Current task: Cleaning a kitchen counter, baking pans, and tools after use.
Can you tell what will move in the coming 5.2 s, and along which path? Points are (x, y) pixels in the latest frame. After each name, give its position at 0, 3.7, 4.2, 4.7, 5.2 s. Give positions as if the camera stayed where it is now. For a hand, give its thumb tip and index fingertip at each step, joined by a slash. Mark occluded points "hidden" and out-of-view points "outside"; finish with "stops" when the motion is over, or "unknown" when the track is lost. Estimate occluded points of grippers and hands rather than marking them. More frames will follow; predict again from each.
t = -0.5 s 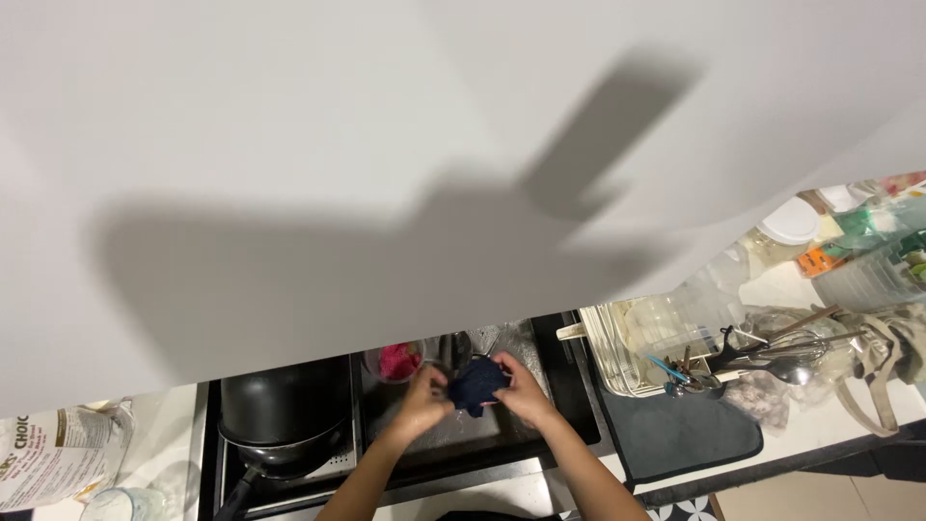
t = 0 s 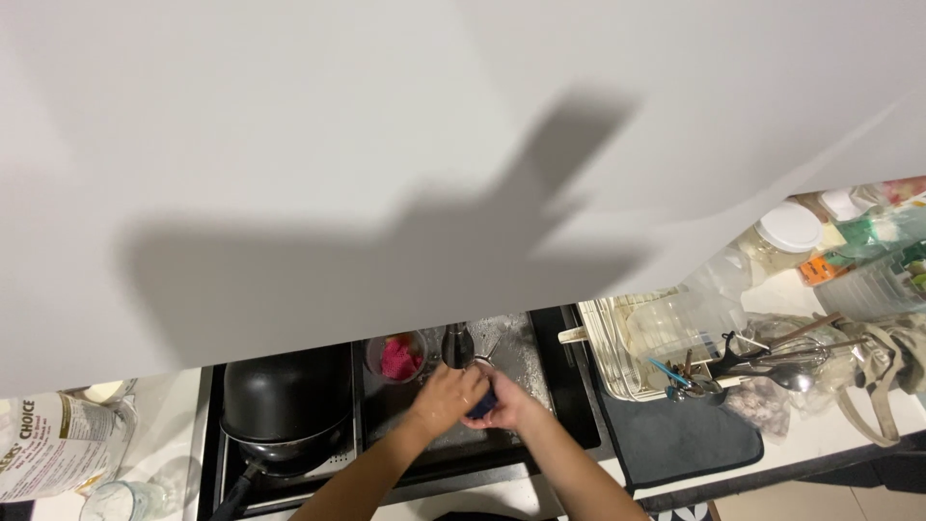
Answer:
navy blue cloth: (483, 401) outside outside outside outside
left hand: (460, 398)/(479, 382) outside outside outside outside
right hand: (480, 364)/(461, 380) outside outside outside outside

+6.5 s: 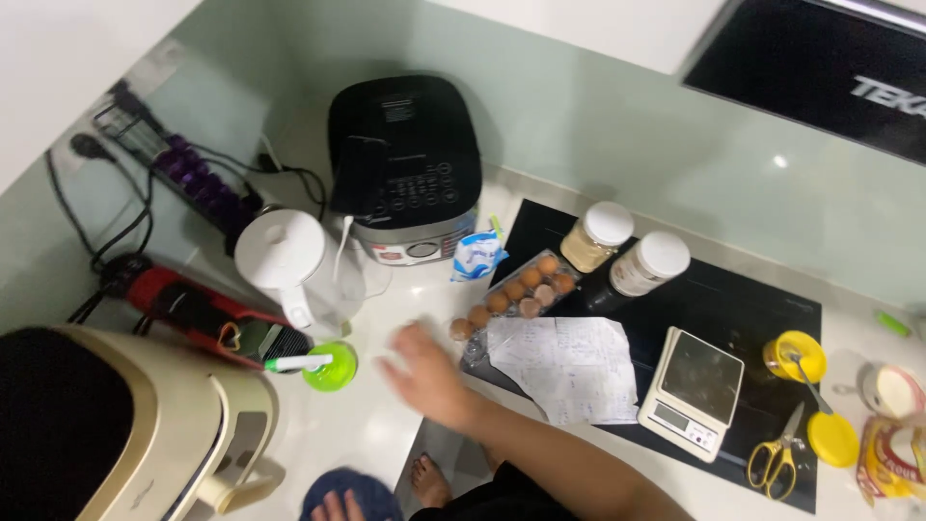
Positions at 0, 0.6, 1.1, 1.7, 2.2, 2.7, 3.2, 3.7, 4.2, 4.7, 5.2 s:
navy blue cloth: (350, 496) (380, 400) stops
clear plastic egg carton: (514, 300) (504, 301) (495, 294) (491, 295) (489, 294) (506, 295) stops
cracked eggshells: (537, 301) (537, 301) hidden hidden (548, 291) (574, 342) (683, 498) outside outside hidden hidden
left hand: (409, 492)/(379, 462) (468, 383)/(466, 382) (536, 317)/(531, 294) (544, 322)/(533, 300) (538, 315)/(537, 306) (583, 363)/(598, 346) (672, 508)/(703, 496) outside outside outside (600, 498)/(593, 478)
right hand: (380, 361)/(394, 348) (548, 321)/(555, 296) (554, 315)/(546, 282) (558, 303)/(542, 290) (561, 294)/(551, 277) (576, 362)/(578, 323) outside/(745, 479) outside outside outside (727, 514)/(765, 461)

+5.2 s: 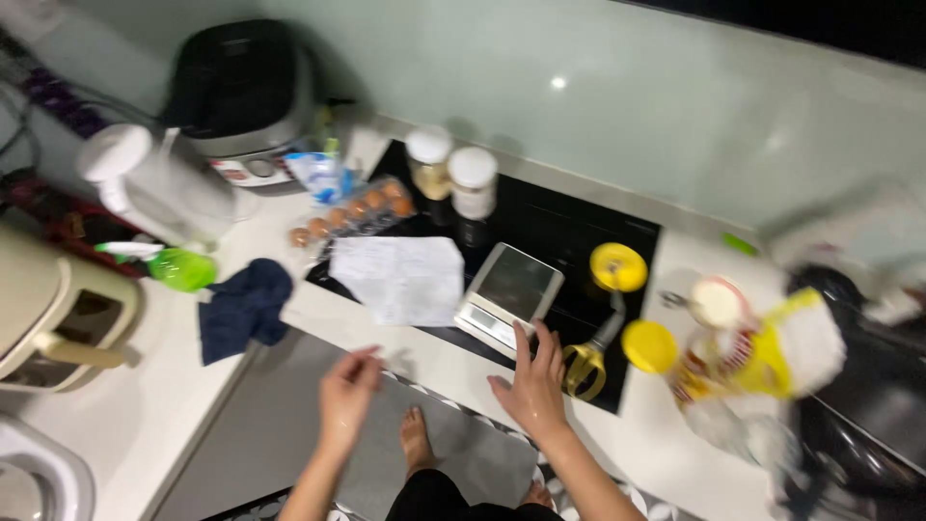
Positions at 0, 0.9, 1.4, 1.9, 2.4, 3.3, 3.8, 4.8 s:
navy blue cloth: (243, 308) (239, 300) (271, 171) (271, 171) (288, 204) (428, 275) (420, 294) (541, 281)
clear plastic egg carton: (352, 217) (352, 217) (378, 193) (406, 170) (402, 178) stops
digital kitchen scale: (509, 298) (547, 229) (550, 244) stops
white-lidded jar of white powder: (472, 181) (472, 181) (497, 164) (516, 166) stops
handwritten paper sheet: (399, 276) (399, 276) (399, 276) (417, 272) (441, 247) (452, 212) (444, 224) (447, 234)
round yellow tub lid: (650, 346) (650, 346) (650, 346) (650, 346) (650, 346) (650, 346) (650, 346) (613, 352)
left hand: (376, 362)/(380, 350) (264, 295)/(252, 301) (344, 215)/(321, 210) (358, 194)/(335, 192) (320, 260)/(309, 238) (461, 339)/(474, 310) (440, 359)/(461, 329) (618, 389)/(656, 306)
right hand: (490, 380)/(517, 327) (501, 252)/(523, 201) (474, 158)/(491, 104) (418, 241)/(420, 220) (444, 254)/(442, 224) (445, 215)/(441, 213) (420, 251)/(428, 228) (653, 356)/(656, 345)

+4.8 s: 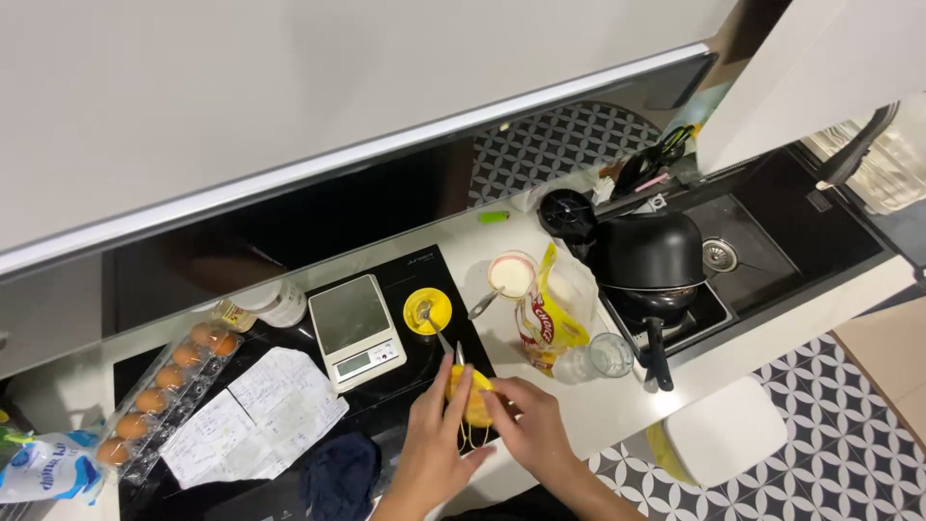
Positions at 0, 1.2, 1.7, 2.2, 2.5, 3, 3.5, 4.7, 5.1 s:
navy blue cloth: (342, 475) (342, 475) (342, 475) (318, 464) (321, 464) (360, 449) (456, 286) (391, 489) (418, 508)
round yellow tub lid: (472, 394) hidden hidden hidden hidden hidden hidden (396, 266) (396, 266)
yellow and white flour bag: (556, 307) (558, 309) (559, 280) hidden hidden hidden hidden (462, 221) (462, 221)
yellow-handled scissors: (463, 420) (463, 420) (463, 420) (463, 420) (463, 420) (458, 399) (523, 417) (443, 357) (443, 357)
left hand: (489, 454)/(459, 369) (411, 301)/(396, 285) (343, 422)/(298, 396) (317, 482)/(278, 467) (316, 490)/(289, 474) (396, 464)/(359, 439) (473, 313)/(454, 288) outside/(406, 475) outside/(433, 513)
right hand: (492, 396)/(488, 381) (582, 314)/(599, 282) (581, 156)/(581, 145) (497, 164)/(498, 156) (480, 193)/(479, 190) (443, 426)/(442, 379) (518, 433)/(520, 412) (488, 380)/(491, 341) (603, 368)/(634, 331)

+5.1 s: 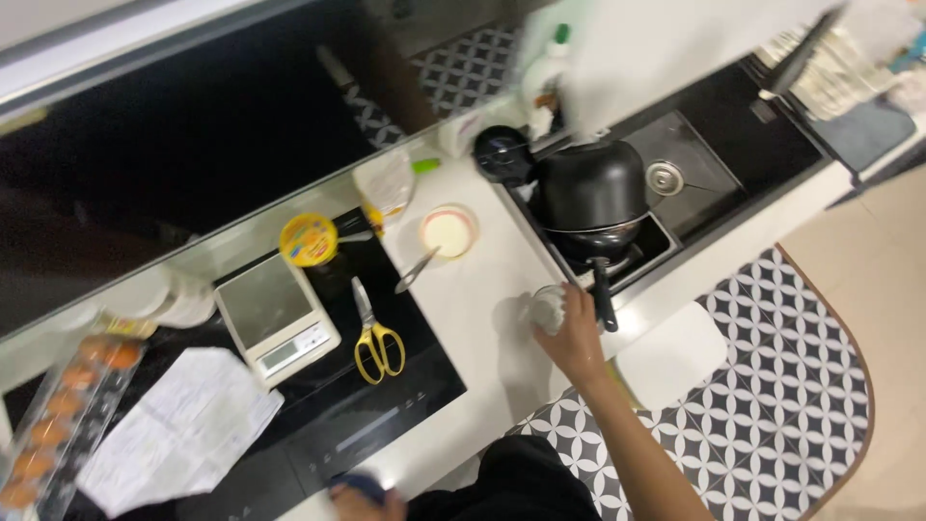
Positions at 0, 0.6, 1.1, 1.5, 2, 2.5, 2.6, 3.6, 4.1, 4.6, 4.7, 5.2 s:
navy blue cloth: (359, 489) (503, 247) (503, 391) (488, 374) (552, 387) (728, 247) (758, 213) (789, 189) (711, 134) (760, 164) (742, 158) (702, 139)
clear drinking glass: (550, 308) (632, 335) (659, 333) (738, 204) (842, 157) (861, 130) (863, 131) (846, 140) stops
left hand: (416, 518)/(387, 481) (521, 252)/(487, 225) (514, 422)/(509, 368) (513, 386)/(493, 346) (569, 389)/(519, 384) (754, 266)/(715, 240) (797, 230)/(748, 211) (782, 166)/(787, 158) (645, 140)/(613, 121) (775, 114)/(750, 116) (731, 109)/(711, 119) (775, 104)/(760, 121)
right hand: (533, 325)/(562, 283) (615, 353)/(653, 301) (637, 345)/(683, 308) (743, 197)/(762, 201) (834, 148)/(875, 142) (862, 122)/(909, 108) (859, 126)/(907, 111) (809, 185)/(800, 166) (706, 132)/(693, 126) (722, 106)/(701, 121) (717, 113)/(697, 133) (700, 116)/(678, 132)

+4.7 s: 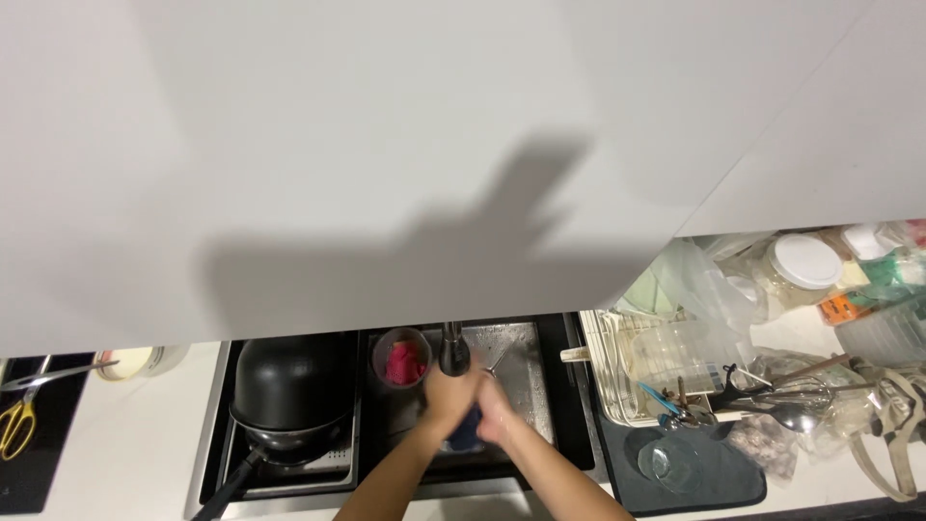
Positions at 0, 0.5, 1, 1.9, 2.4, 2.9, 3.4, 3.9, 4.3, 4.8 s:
navy blue cloth: (464, 424) (432, 382) (443, 415) (462, 404) (471, 399) (468, 409) (441, 409) (498, 397) (468, 392) (435, 413)
left hand: (477, 365)/(469, 364) (506, 384)/(491, 394) (452, 375)/(458, 383) (487, 375)/(477, 375) (443, 384)/(480, 403) (466, 355)/(452, 344) (452, 397)/(456, 382) (479, 402)/(482, 360) (441, 405)/(442, 380) (453, 432)/(447, 428)
right hand: (482, 360)/(457, 370) (483, 352)/(453, 358) (461, 394)/(444, 373) (481, 363)/(467, 361) (498, 361)/(486, 366) (476, 375)/(451, 383) (443, 384)/(441, 385) (509, 416)/(510, 372) (486, 401)/(482, 373) (453, 319)/(441, 326)

